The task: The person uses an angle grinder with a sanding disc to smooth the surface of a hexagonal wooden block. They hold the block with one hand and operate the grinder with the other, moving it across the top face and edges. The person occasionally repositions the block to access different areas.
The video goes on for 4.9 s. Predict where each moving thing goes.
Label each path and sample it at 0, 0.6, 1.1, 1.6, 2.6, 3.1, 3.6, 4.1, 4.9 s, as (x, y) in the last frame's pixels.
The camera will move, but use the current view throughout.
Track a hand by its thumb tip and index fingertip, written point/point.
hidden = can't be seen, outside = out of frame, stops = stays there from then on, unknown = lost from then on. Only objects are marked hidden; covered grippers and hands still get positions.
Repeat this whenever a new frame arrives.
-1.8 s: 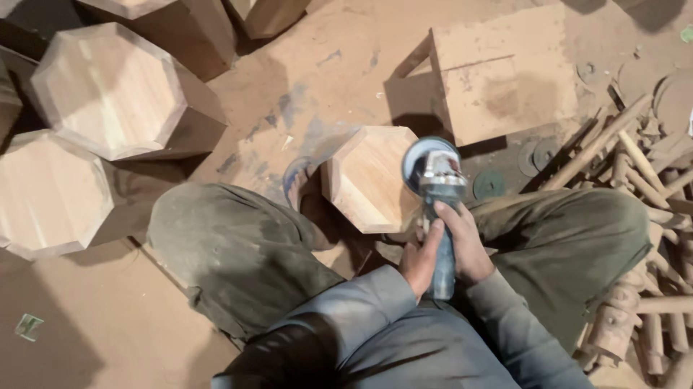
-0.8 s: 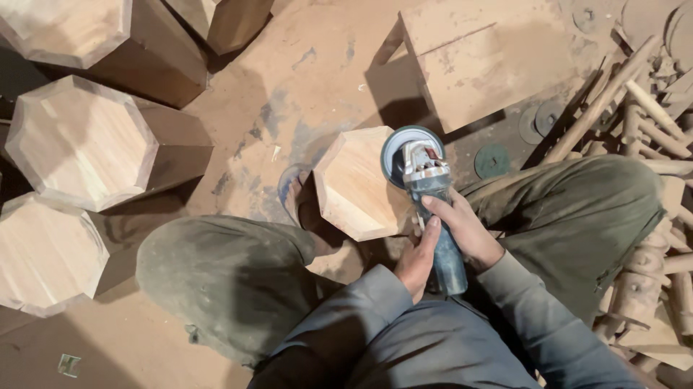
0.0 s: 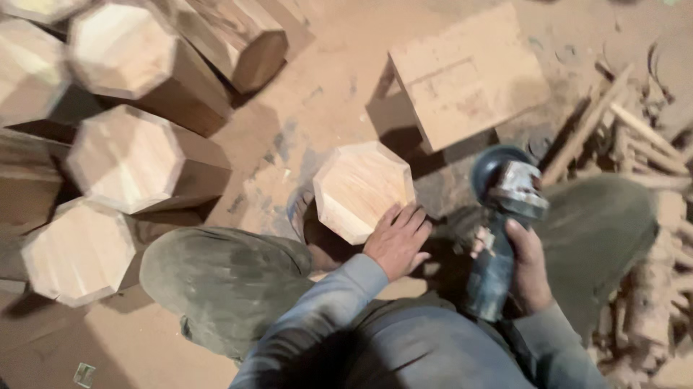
blue angle grinder: (504, 225) (518, 233) (448, 203) (357, 189) (411, 189) (434, 194) (390, 186) (404, 184) (432, 191)
octagonal wooden block: (364, 194) (385, 175) (361, 187) stops
left hand: (425, 258)/(427, 224) (384, 129)/(364, 119) (359, 178)/(331, 171) (375, 212)/(388, 214) (427, 218)/(435, 222) (448, 225)/(456, 232) (410, 210)/(417, 215) (419, 208)/(431, 216) (443, 217)/(449, 214)
right hand: (510, 222)/(489, 221) (524, 234)/(497, 230) (451, 202)/(437, 202) (343, 189)/(343, 184) (406, 189)/(402, 188) (433, 194)/(426, 197) (380, 188)/(379, 191) (392, 184)/(390, 182) (430, 188)/(423, 194)

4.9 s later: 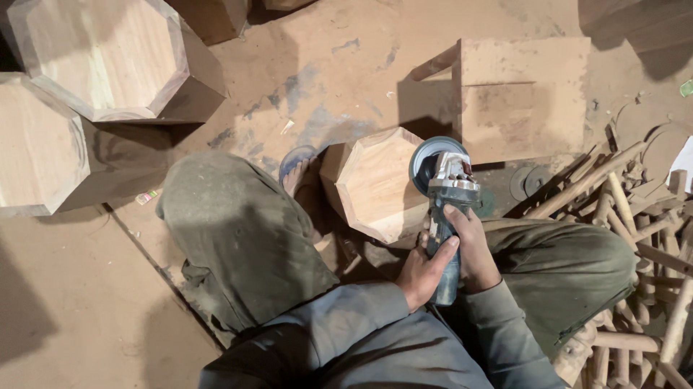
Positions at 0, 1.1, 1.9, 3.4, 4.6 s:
blue angle grinder: (448, 210) (399, 190) (430, 203) (391, 207) (507, 251)
left hand: (453, 241)/(453, 235) (406, 223)/(408, 217) (427, 236)/(435, 244) (391, 239)/(404, 239) (415, 198)/(425, 156)
right hand: (448, 207)/(437, 209) (396, 193)/(391, 188) (430, 204)/(422, 198) (392, 210)/(387, 194) (512, 251)/(486, 241)

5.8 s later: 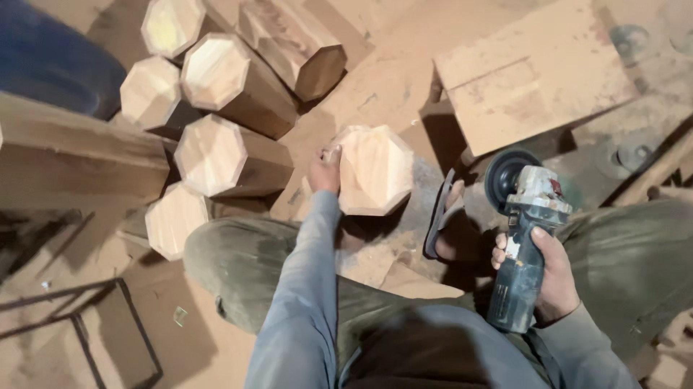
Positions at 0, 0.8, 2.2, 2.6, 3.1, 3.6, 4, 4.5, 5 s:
blue angle grinder: (528, 232) (362, 184) (368, 216) (419, 225) (430, 210) (383, 191) (435, 198) (377, 192) (393, 175)
left hand: (342, 135)/(326, 133) (365, 204)/(385, 204) (384, 243)/(394, 239) (429, 254)/(437, 250) (439, 240)/(451, 242) (401, 214)/(414, 218) (443, 225)/(447, 224) (395, 211)/(402, 208) (412, 198)/(423, 201)
right hand: (536, 229)/(510, 225) (340, 179)/(350, 170) (351, 217)/(356, 202) (408, 229)/(411, 222) (416, 209)/(419, 204) (367, 192)/(374, 184) (430, 199)/(431, 197) (368, 198)/(373, 187) (382, 180)/(384, 172)

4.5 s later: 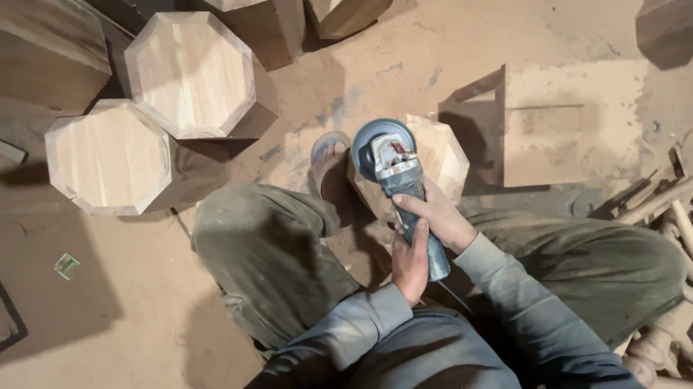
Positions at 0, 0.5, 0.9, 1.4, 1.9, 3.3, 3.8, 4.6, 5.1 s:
blue angle grinder: (403, 192) (424, 179) (442, 175) (476, 194) (410, 188) (460, 173) (460, 181) (426, 191) (435, 215)
left hand: (423, 222)/(417, 214) (444, 213)/(441, 213) (457, 208)/(452, 204) (487, 228)/(474, 226) (431, 219)/(424, 213) (471, 206)/(474, 205) (471, 214)/(467, 213) (446, 229)/(442, 226) (452, 253)/(447, 242)
right hand: (399, 200)/(398, 184) (418, 184)/(414, 171) (436, 180)/(433, 170) (474, 194)/(464, 190) (404, 193)/(404, 179) (454, 174)/(449, 168) (455, 181)/(447, 175) (423, 192)/(419, 184) (431, 215)/(425, 206)

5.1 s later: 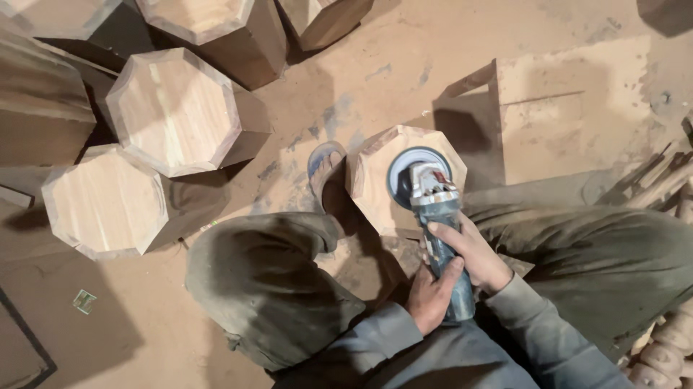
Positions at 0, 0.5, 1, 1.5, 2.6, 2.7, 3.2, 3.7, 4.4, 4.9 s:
blue angle grinder: (437, 223) (418, 195) (461, 217) (392, 197) (433, 185) (417, 187) (412, 244) (512, 233) (609, 236) (408, 215)
left hand: (458, 262)/(452, 249) (436, 230)/(434, 225) (475, 257)/(469, 251) (416, 229)/(415, 222) (450, 225)/(452, 226) (439, 226)/(440, 223) (436, 282)/(438, 271) (425, 233)/(407, 212) (461, 220)/(455, 163) (346, 257)/(332, 249)
right hand: (433, 225)/(427, 215) (412, 197)/(409, 188) (457, 215)/(449, 210) (389, 202)/(385, 185) (430, 185)/(423, 176) (413, 193)/(407, 184) (410, 260)/(406, 240) (512, 234)/(499, 226) (620, 237)/(572, 239) (394, 210)/(390, 196)

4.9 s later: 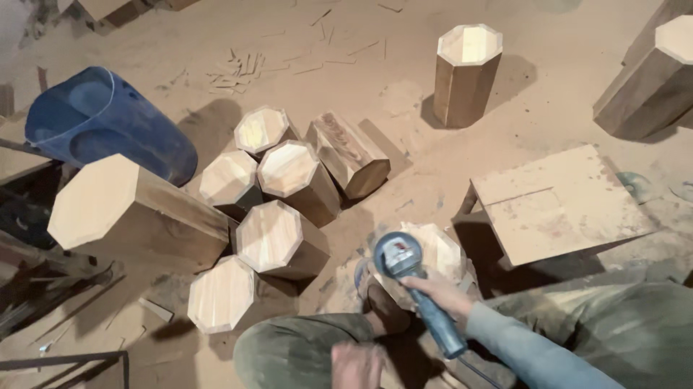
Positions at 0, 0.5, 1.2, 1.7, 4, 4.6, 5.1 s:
blue angle grinder: (417, 287) (464, 270) (472, 315) (462, 315) (655, 252) (642, 246) (636, 268)
octagonal wooden block: (420, 265) (420, 265) (420, 265) (420, 265) (437, 228) (415, 246) (432, 298)
left hand: (382, 341)/(370, 335) (358, 373)/(346, 365) outside/(322, 382) (330, 372)/(303, 352) (421, 209)/(392, 202) (435, 247)/(420, 220) (487, 323)/(466, 285)
right hand: (401, 280)/(403, 276) (450, 259)/(449, 255) (462, 312)/(460, 304) (452, 310)/(450, 296) (665, 248)/(625, 246) (668, 244)/(637, 243) (657, 266)/(619, 267)

